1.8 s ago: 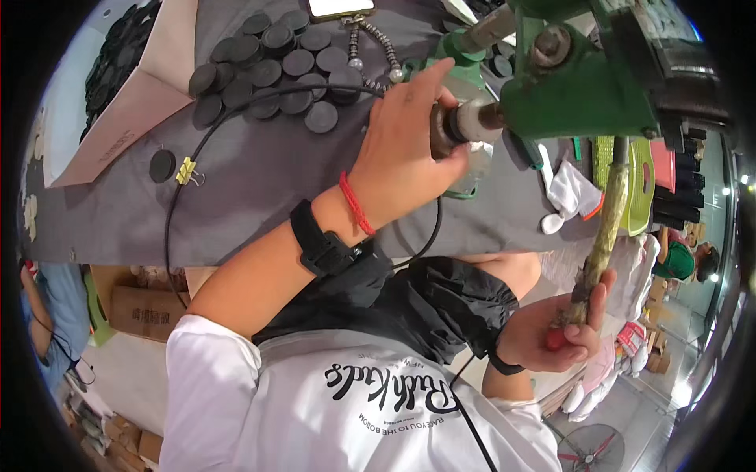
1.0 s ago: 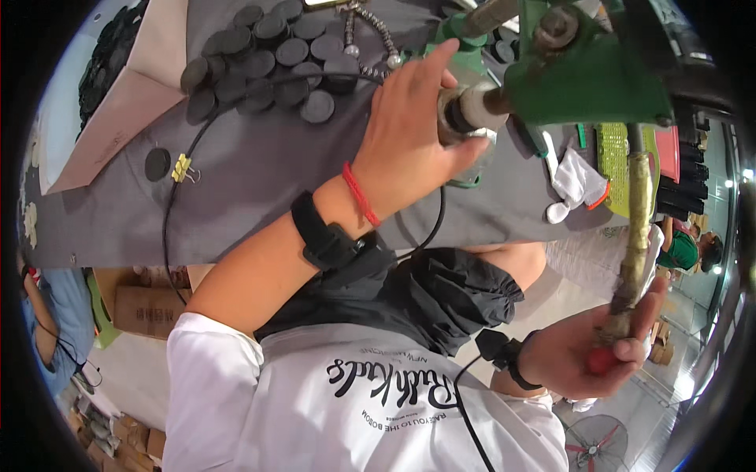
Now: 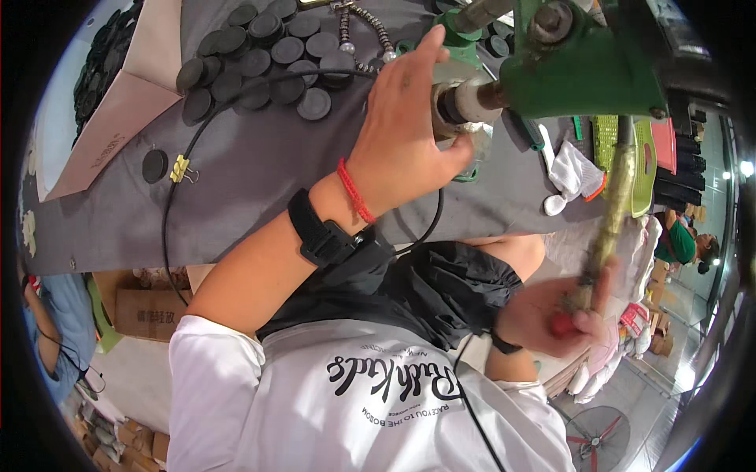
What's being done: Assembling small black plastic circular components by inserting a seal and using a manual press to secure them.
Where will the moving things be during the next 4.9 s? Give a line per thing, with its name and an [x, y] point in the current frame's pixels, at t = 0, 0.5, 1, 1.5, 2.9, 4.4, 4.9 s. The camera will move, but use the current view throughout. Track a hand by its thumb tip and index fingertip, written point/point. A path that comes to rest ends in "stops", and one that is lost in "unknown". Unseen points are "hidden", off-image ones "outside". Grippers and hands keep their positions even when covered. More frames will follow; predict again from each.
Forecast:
press lever with red knob: [613, 212] [691, 120] hidden hidden hidden hidden hidden
black round plastic component: [450, 104] [450, 107] [445, 276] [453, 285] [473, 285] [427, 291] [420, 290]
yellow binder clip: [181, 169] [181, 169] [181, 169] [181, 169] [394, 288] hidden hidden
black cable: [265, 80] [265, 80] [265, 80] [265, 80] [410, 281] hidden hidden
left hand: [465, 132]/[449, 34] [457, 131]/[446, 47] [441, 302]/[437, 246] [394, 269]/[385, 240] [421, 296]/[423, 263] [417, 306]/[423, 272] [410, 305]/[413, 266]

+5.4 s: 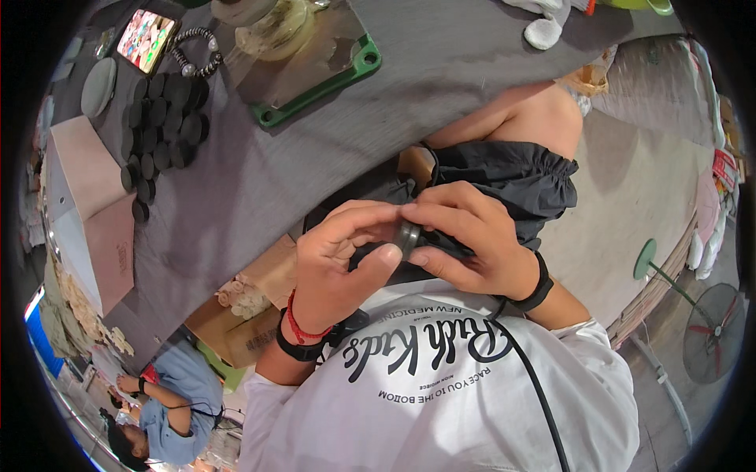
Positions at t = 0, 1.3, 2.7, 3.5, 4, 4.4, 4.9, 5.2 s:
black round plastic component: [408, 238] [406, 254] [395, 239] [416, 277] [419, 244] [417, 224] [389, 225] [390, 228]
left hand: [394, 253]/[395, 213] [390, 264]/[394, 241] [389, 248]/[378, 226] [407, 291]/[398, 263] [404, 260]/[379, 226] [417, 252]/[388, 207] [384, 253]/[364, 204] [389, 252]/[366, 206]
right hand: [418, 252]/[411, 212] [412, 270]/[410, 234] [409, 257]/[410, 228] [417, 295]/[422, 264] [411, 256]/[414, 220] [421, 237]/[420, 200] [446, 215]/[432, 162] [445, 217]/[426, 171]

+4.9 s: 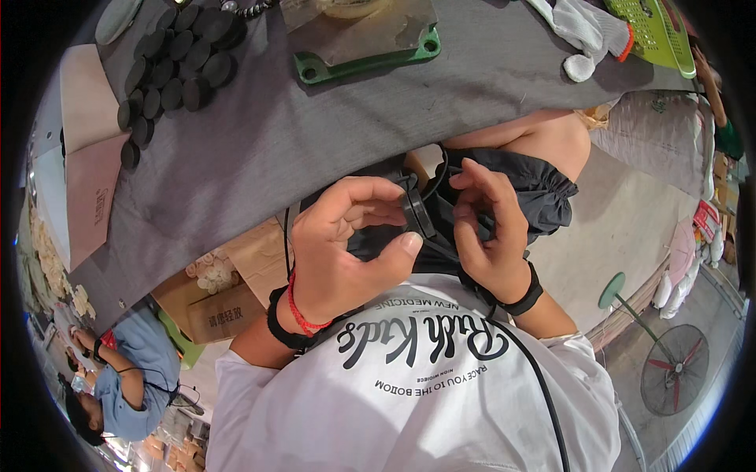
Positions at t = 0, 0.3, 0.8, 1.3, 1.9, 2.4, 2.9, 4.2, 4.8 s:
black round plastic component: [416, 212] [416, 216] [437, 219] [415, 202] [409, 209] [420, 191] [498, 138] hidden hidden
left hand: [405, 240]/[393, 187] [411, 240]/[394, 190] [419, 232]/[410, 194] [404, 223]/[389, 176] [400, 232]/[368, 183] [411, 213]/[391, 175] [323, 137]/[315, 135] [399, 176]/[385, 163] [389, 161]/[378, 155]
right hand: [460, 213]/[464, 160] [459, 215]/[457, 167] [432, 233]/[445, 202] [424, 244]/[437, 188] [446, 212]/[443, 169] [414, 205]/[417, 150] [507, 124]/[482, 127] unknown

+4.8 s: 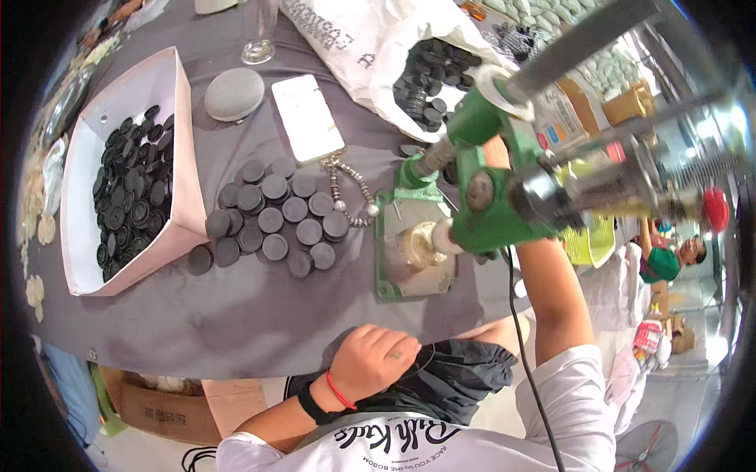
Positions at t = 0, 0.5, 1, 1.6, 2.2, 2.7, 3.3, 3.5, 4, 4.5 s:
black round plastic component: hidden hidden [461, 348] [439, 391] [435, 380] [437, 382] [418, 369] [301, 271] [279, 216] [279, 216]
black round plastic component: hidden hidden hidden hidden hidden hidden hidden hidden [481, 197] [464, 343]
left hand: [412, 349]/[409, 345] [386, 335]/[384, 335] [408, 354]/[410, 334] [416, 391]/[430, 379] [434, 392]/[428, 367] [427, 399]/[426, 367] [407, 378]/[409, 350] [312, 292]/[298, 257] [371, 324]/[371, 307] [379, 331]/[381, 313]
right hand: [456, 137]/[451, 120] [486, 173]/[485, 166] [463, 357]/[466, 336] [430, 394]/[443, 377] [424, 386]/[442, 372] [434, 382]/[445, 359] [434, 384]/[439, 362] [443, 363]/[447, 345] [479, 198]/[487, 185] [464, 362]/[461, 323]

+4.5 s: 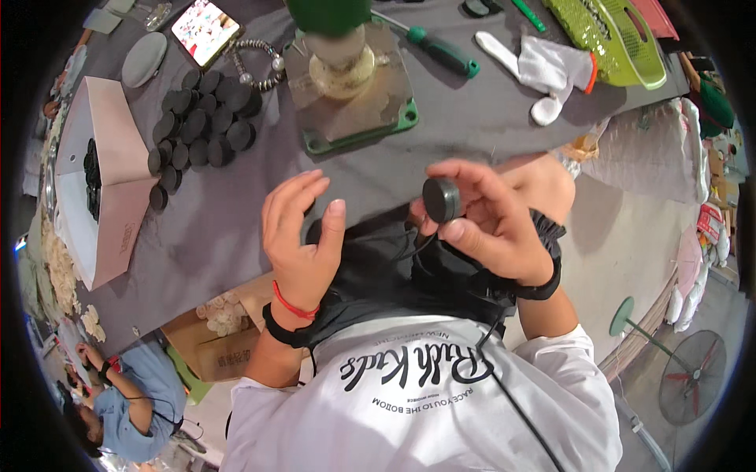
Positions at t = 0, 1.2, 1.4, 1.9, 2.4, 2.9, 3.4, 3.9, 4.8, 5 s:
black round plastic component: [441, 199] [405, 251] [409, 256] [422, 268] [415, 241] [409, 253] [450, 210] hidden hidden hidden
black round plastic component: hidden hidden hidden hidden hidden hidden hidden [471, 2] [496, 90] [428, 245]
left hand: [334, 204]/[322, 181] [401, 268]/[394, 230] [403, 272]/[393, 233] [409, 275]/[408, 233] [413, 261]/[395, 220] [404, 273]/[393, 230] [422, 254]/[411, 219] [348, 204]/[339, 194] [351, 216]/[344, 202] [396, 248]/[388, 213]
right hand: [444, 230]/[430, 168] [424, 268]/[416, 212] [432, 262]/[424, 208] [422, 281]/[417, 247] [410, 261]/[434, 246] [447, 253]/[437, 221] [441, 219]/[436, 186] outside [483, 106]/[485, 68] [421, 269]/[427, 214]

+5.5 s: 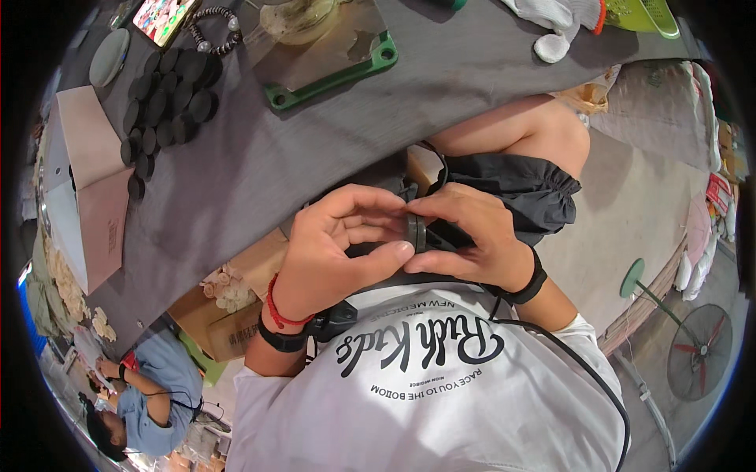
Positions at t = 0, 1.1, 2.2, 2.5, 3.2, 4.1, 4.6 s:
black round plastic component: [415, 232] [407, 213] [396, 209] stops
left hand: [404, 250]/[396, 202] [390, 227]/[381, 188] [393, 230]/[375, 189] stops
right hand: [412, 268]/[413, 201] [410, 237]/[423, 209] [432, 205]/[427, 171] [429, 220]/[421, 178] [438, 218]/[415, 174] [447, 223]/[429, 222] [450, 219]/[436, 227]

